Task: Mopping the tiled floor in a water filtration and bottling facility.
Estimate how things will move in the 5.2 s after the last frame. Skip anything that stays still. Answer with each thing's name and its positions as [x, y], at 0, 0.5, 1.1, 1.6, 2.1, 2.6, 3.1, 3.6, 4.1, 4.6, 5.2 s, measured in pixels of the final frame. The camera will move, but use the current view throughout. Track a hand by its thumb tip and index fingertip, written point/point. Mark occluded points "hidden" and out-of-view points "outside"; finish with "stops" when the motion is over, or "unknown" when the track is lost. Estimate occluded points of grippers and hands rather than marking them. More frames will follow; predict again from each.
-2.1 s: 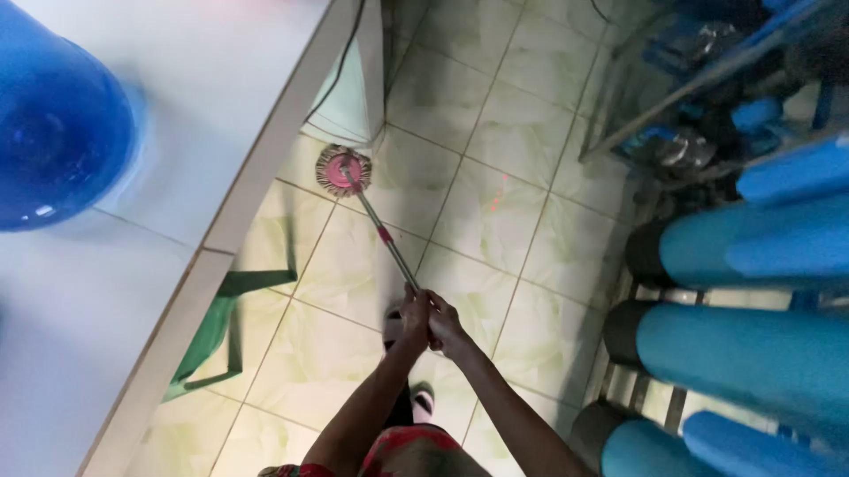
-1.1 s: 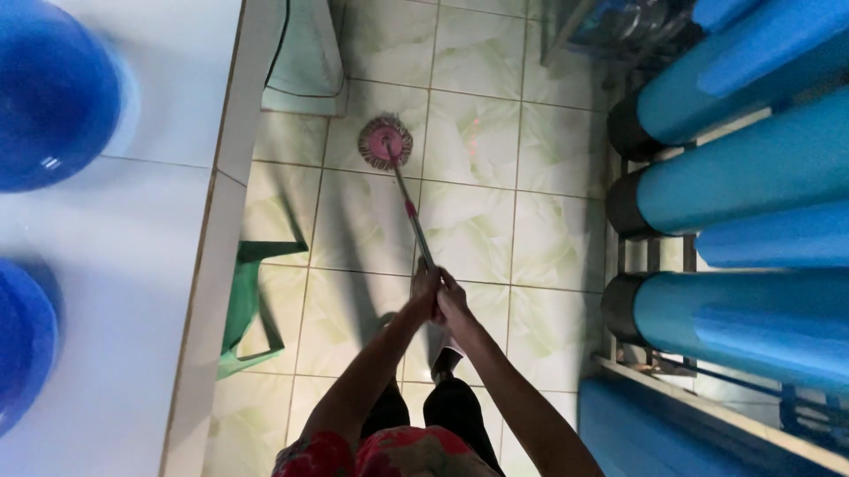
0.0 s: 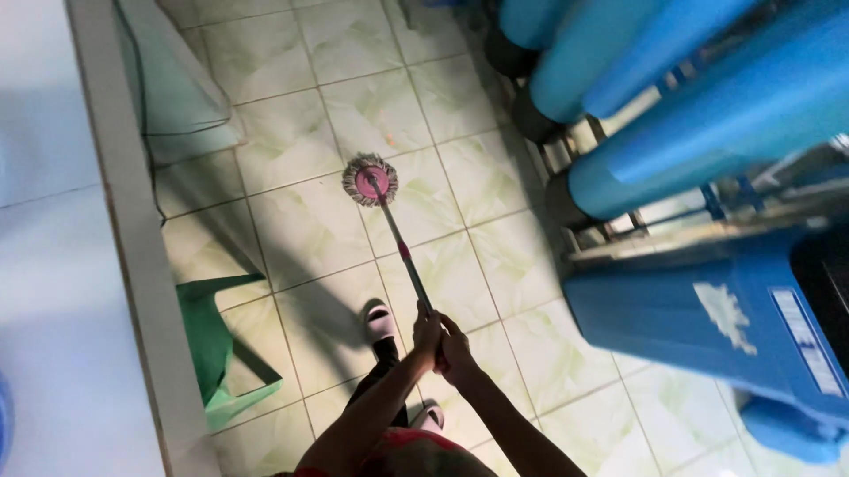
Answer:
pink spin mop: [405, 252] [453, 297] [432, 193] [438, 212] [463, 321] [497, 216] [522, 155] [498, 287] [488, 358] [511, 304] [463, 323]
left hand: [435, 313]/[421, 300] [481, 372]/[467, 354] [448, 247]/[447, 240] [454, 273]/[448, 262] [464, 402]/[452, 378] [492, 280]/[489, 269] [519, 206]/[517, 207] [482, 357]/[475, 336] [462, 427]/[462, 402] [490, 364]/[490, 349] [505, 399]/[486, 380]
right hand: [443, 326]/[436, 313] [487, 388]/[481, 372] [452, 251]/[446, 242] [457, 280]/[451, 267] [462, 417]/[463, 400] [493, 290]/[494, 277] [518, 213]/[521, 199] [480, 373]/[483, 356] [460, 442]/[462, 424] [481, 384]/[492, 365] [514, 424]/[507, 401]

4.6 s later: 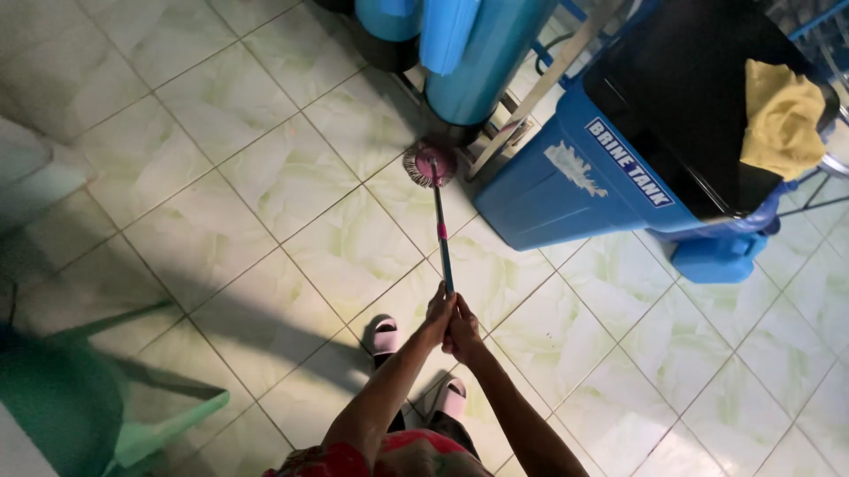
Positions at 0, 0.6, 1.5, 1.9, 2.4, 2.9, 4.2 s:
pink spin mop: [442, 232] [409, 272] [379, 293] [372, 367] [225, 348] [223, 361] outside
left hand: [454, 291]/[449, 280] [480, 312]/[458, 306] [442, 314]/[428, 312] [453, 355]/[442, 351] [302, 327]/[297, 324] [306, 335]/[307, 332] [319, 438]/[314, 453]
right hand: [453, 312]/[455, 292] [494, 326]/[480, 312] [457, 328]/[441, 322] [474, 368]/[454, 360] [306, 338]/[295, 341] [308, 346]/[295, 344] [325, 464]/[308, 475]

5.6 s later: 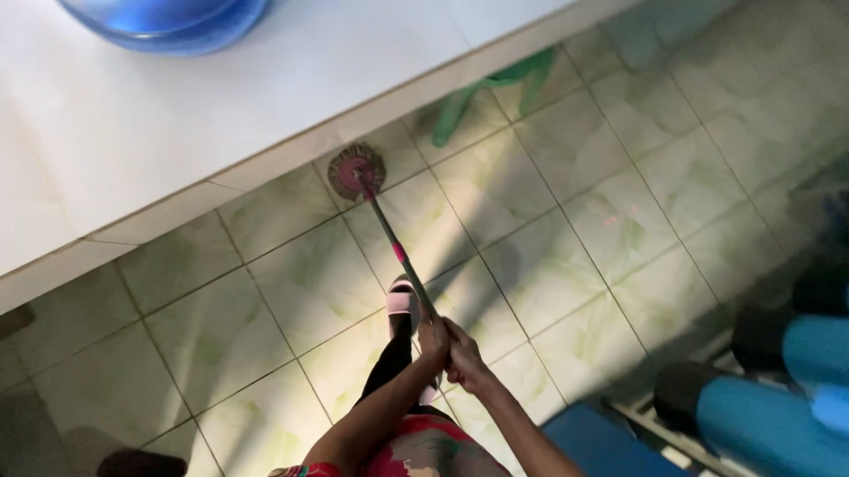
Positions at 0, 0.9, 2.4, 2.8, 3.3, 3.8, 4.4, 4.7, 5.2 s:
pink spin mop: [399, 252] [482, 331] [499, 351] [493, 358] [564, 284] [617, 244] [687, 207] [699, 201] [639, 258]
left hand: [437, 313]/[424, 300] [486, 418]/[476, 393] [460, 408]/[464, 381] [442, 416]/[449, 386] [512, 333]/[507, 330] [567, 288]/[566, 275] [632, 247]/[632, 238] [648, 239]/[647, 228] [586, 288]/[578, 289]
right hand: [447, 330]/[440, 316] [482, 447]/[483, 426] [457, 432]/[445, 421] [431, 443]/[441, 424] [522, 348]/[525, 334] [585, 292]/[587, 281] [654, 248]/[657, 238] [672, 239]/[674, 230] [598, 300]/[604, 288]

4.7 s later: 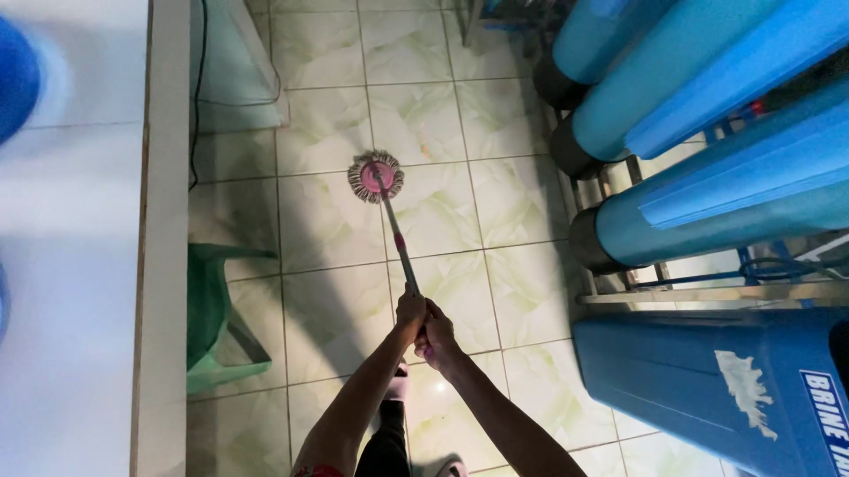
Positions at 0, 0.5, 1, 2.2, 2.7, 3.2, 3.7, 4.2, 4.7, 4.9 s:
pink spin mop: [399, 242] [434, 336] [492, 461] [488, 426] [519, 374] outside [531, 456] outside outside outside
left hand: [419, 298]/[408, 282] [446, 386]/[443, 380] outside outside [506, 434]/[504, 425] outside outside outside outside outside
right hand: [426, 312]/[418, 298] [460, 436]/[450, 416] outside [472, 460]/[472, 439] [501, 461]/[501, 440] outside outside outside outside outside

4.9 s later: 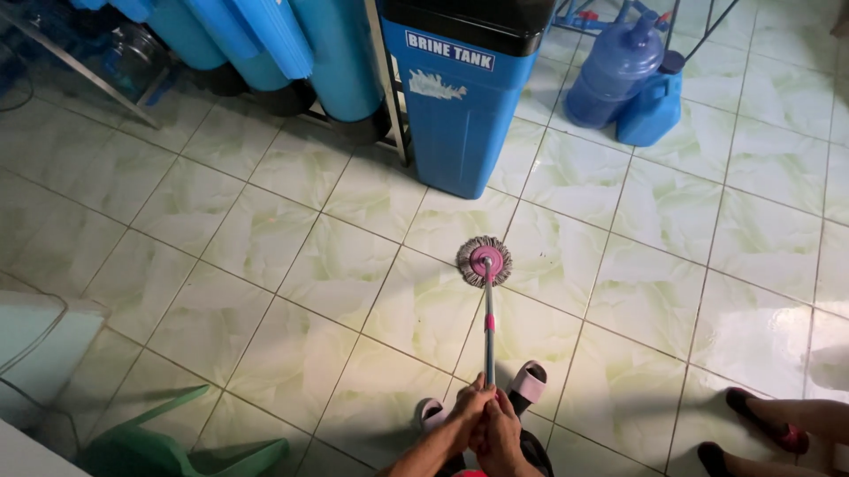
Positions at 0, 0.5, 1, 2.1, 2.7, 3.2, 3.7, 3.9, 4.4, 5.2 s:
pink spin mop: [490, 322] [491, 282] [469, 249] [453, 161] [438, 98] [467, 49] [463, 57] [471, 66] [423, 26] [417, 47]
left hand: [493, 386]/[487, 375] [495, 340]/[487, 330] [480, 301]/[477, 297] [473, 208]/[477, 214] [466, 140]/[459, 145] [491, 83]/[499, 89] [504, 83]/[497, 83] [522, 75]/[506, 79] [475, 56]/[467, 65] [472, 52]/[464, 61]
right hand: [492, 398]/[487, 384] [492, 352]/[488, 343] [480, 309]/[475, 297] [476, 206]/[473, 201] [467, 129]/[460, 129] [507, 70]/[499, 70] [513, 73]/[503, 76] [531, 82]/[520, 88] [472, 41]/[469, 44] [478, 46]/[473, 57]

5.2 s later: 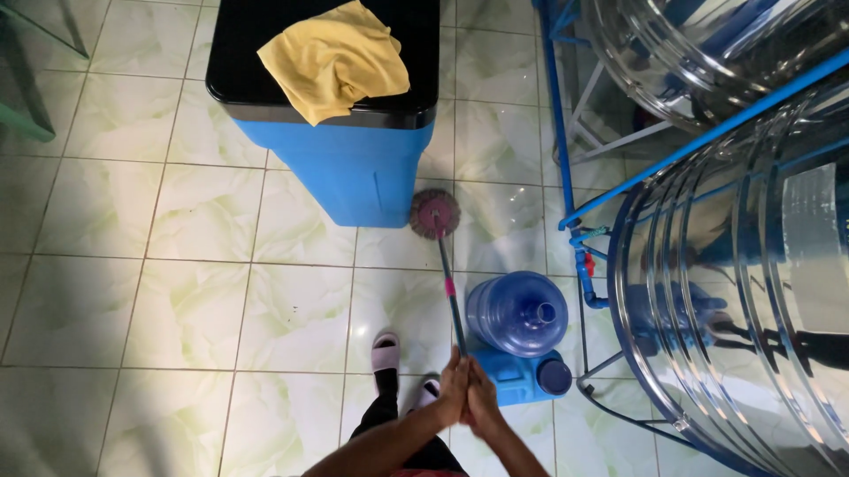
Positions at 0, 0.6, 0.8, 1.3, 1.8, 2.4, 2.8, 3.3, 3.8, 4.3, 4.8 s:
pink spin mop: [450, 286] [446, 285] [441, 321] [439, 241] [428, 354] [456, 327] [460, 330] [485, 321] [533, 323] [524, 339] [509, 345]
left hand: [464, 356]/[462, 345] [468, 352]/[460, 338] [461, 396]/[455, 382] [454, 291]/[451, 284] [449, 436]/[437, 416] [454, 387]/[458, 386] [441, 395]/[443, 385] [451, 374]/[450, 364] [489, 365]/[489, 358] [478, 385]/[477, 370] [456, 371]/[459, 360]
right hand: [470, 363]/[463, 358] [475, 360]/[469, 351] [472, 408]/[466, 395] [456, 300]/[448, 297] [454, 452]/[451, 435] [454, 404]/[450, 393] [437, 413]/[440, 400] [447, 389]/[447, 377] [490, 374]/[494, 365] [482, 393]/[473, 386] [454, 377]/[447, 368]

